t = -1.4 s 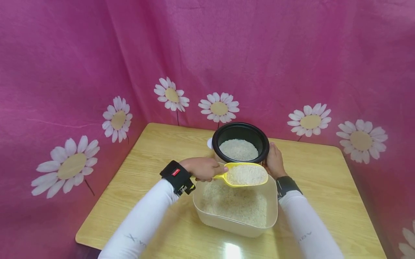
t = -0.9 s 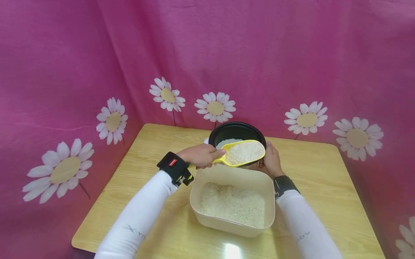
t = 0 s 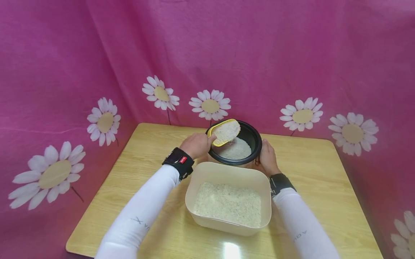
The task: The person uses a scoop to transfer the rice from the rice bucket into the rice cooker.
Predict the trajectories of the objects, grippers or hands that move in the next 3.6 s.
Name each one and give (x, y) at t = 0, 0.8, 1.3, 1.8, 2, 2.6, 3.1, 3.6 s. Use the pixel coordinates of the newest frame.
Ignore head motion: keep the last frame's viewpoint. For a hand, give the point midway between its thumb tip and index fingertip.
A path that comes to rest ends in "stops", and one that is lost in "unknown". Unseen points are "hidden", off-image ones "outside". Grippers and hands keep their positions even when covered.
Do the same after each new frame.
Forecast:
yellow plastic scoop: (223, 134) (219, 124) (221, 125) (222, 128) (220, 131) (220, 164) (212, 183) (210, 181)
left hand: (212, 144) (212, 137) (214, 131) (212, 136) (208, 139) (207, 166) (202, 185) (202, 182)

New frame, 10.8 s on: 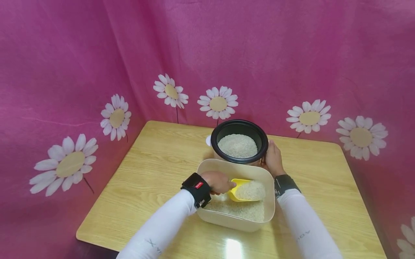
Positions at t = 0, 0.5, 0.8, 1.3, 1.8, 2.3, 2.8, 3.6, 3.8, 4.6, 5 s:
yellow plastic scoop: (243, 190) (241, 188) (240, 187) (240, 182) (242, 178) (243, 159) (235, 137) (233, 134) (231, 131) (226, 123) (227, 122)
left hand: (230, 187) (228, 186) (227, 185) (226, 181) (225, 178) (225, 164) (224, 146) (223, 144) (222, 142) (218, 132) (218, 130)

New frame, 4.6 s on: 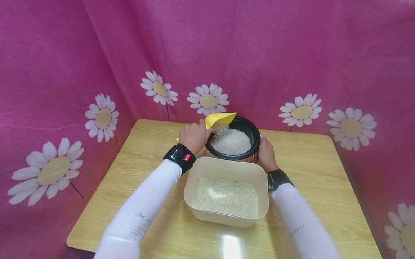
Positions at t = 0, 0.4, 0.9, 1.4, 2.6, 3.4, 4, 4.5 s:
yellow plastic scoop: (217, 120) (217, 119) (215, 128) (221, 147) (213, 178) (211, 178) (208, 186) (211, 197)
left hand: (209, 129) (208, 128) (203, 138) (207, 154) (205, 179) (203, 181) (203, 185) (203, 193)

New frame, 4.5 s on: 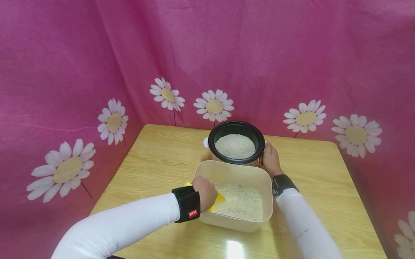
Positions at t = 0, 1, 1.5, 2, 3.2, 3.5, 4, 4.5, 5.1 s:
yellow plastic scoop: (217, 200) (225, 203) (229, 203) hidden (232, 205) stops
left hand: (209, 195) (220, 199) (225, 198) unknown

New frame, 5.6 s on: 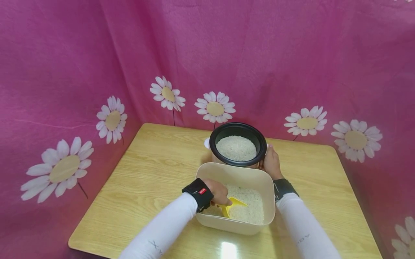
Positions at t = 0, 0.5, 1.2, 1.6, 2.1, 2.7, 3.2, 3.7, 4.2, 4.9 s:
yellow plastic scoop: (231, 206) (237, 207) (240, 203) (241, 201) (240, 193) (236, 187) (235, 182) (238, 174) (235, 155) (232, 138)
left hand: (227, 201) (228, 199) (228, 196) (228, 195) (226, 188) (220, 183) (219, 180) (221, 173) (220, 160) (221, 149)

